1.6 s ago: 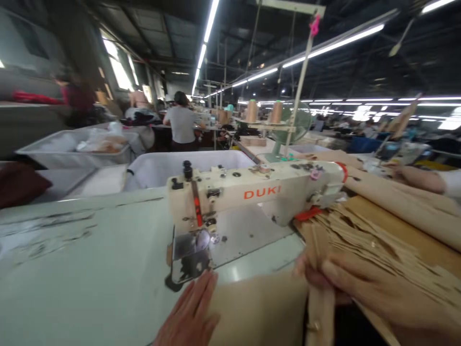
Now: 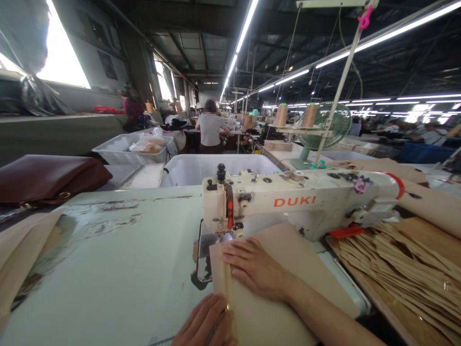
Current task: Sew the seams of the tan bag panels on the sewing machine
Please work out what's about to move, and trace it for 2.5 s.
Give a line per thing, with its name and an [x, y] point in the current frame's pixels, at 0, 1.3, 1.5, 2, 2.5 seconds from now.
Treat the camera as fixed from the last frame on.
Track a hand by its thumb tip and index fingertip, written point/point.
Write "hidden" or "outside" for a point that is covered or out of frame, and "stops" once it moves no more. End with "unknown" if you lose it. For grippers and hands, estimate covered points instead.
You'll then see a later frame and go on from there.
plain tan rectangular panel: [285, 286] [269, 271] stops
tan panel with zipper slot: [22, 259] [22, 259] outside outside outside
right hand: [234, 273]/[222, 260] [234, 284]/[223, 263] stops

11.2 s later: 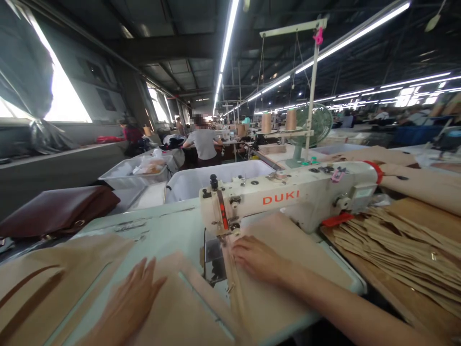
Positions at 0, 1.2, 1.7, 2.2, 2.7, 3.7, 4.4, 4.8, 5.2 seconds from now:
tan panel with zipper slot: [176, 308] [200, 303] [195, 318] [196, 324] [196, 320] [192, 303] [193, 292] stops
left hand: [160, 280]/[154, 264] [225, 265]/[226, 252] [221, 274]/[221, 256] [220, 278]/[225, 260] [221, 278]/[228, 260] [225, 282]/[229, 260] [223, 273]/[227, 252] [222, 272]/[228, 250] [221, 284]/[225, 259]
right hand: [237, 259]/[232, 259] [241, 295]/[226, 273] [241, 288]/[229, 275] [243, 287]/[231, 277] [244, 287]/[228, 275] [239, 265]/[227, 257] [239, 255]/[225, 248] [239, 253]/[225, 246] [251, 264]/[239, 254]

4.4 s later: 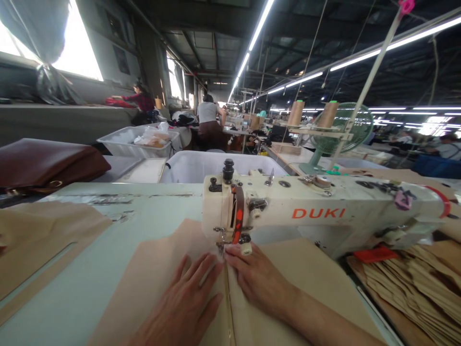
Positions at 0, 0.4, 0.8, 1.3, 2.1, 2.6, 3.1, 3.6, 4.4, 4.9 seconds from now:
plain tan rectangular panel: [306, 290] [306, 290] [306, 290] [306, 290] [306, 324] [310, 316] [311, 315] [312, 313] [309, 306] [297, 283]
tan zipper strip: [230, 312] [230, 312] [230, 312] [229, 322] [228, 328] [231, 325] [231, 306] [229, 309] [226, 298] [224, 275]
tan panel with zipper slot: [173, 298] [173, 298] [173, 298] outside [158, 333] outside outside outside [166, 332] [172, 299]
left hand: [215, 292]/[225, 264] [213, 289]/[225, 262] [210, 311]/[221, 275] unknown
right hand: [239, 271]/[223, 257] [240, 268]/[223, 255] [259, 298]/[242, 276] outside outside outside outside outside outside/[219, 339] [229, 312]/[216, 295]

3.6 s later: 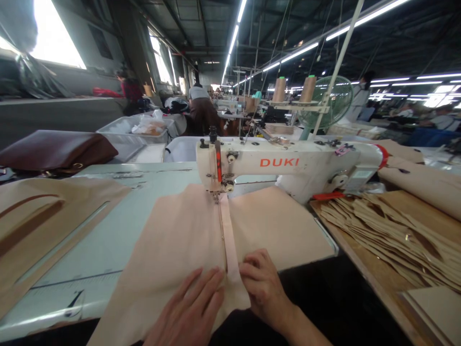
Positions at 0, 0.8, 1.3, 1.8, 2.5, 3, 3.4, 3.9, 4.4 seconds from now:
plain tan rectangular panel: [277, 231] [276, 228] [270, 218] [272, 210] [269, 208] [269, 206] [267, 201] [264, 196] [264, 193]
tan zipper strip: [224, 240] [222, 235] [220, 223] [221, 216] [223, 214] [221, 215] [220, 213] hidden hidden
tan panel with zipper slot: [180, 258] [181, 241] [183, 226] [183, 215] [179, 219] [179, 215] [181, 205] [181, 201] [182, 195]
right hand: [242, 278]/[237, 288] [224, 249]/[214, 240] [221, 230]/[212, 223] [223, 211]/[220, 205] [222, 202]/[225, 202] [225, 208]/[220, 208] [227, 209]/[217, 206] [227, 210]/[217, 210] [228, 210]/[216, 205]

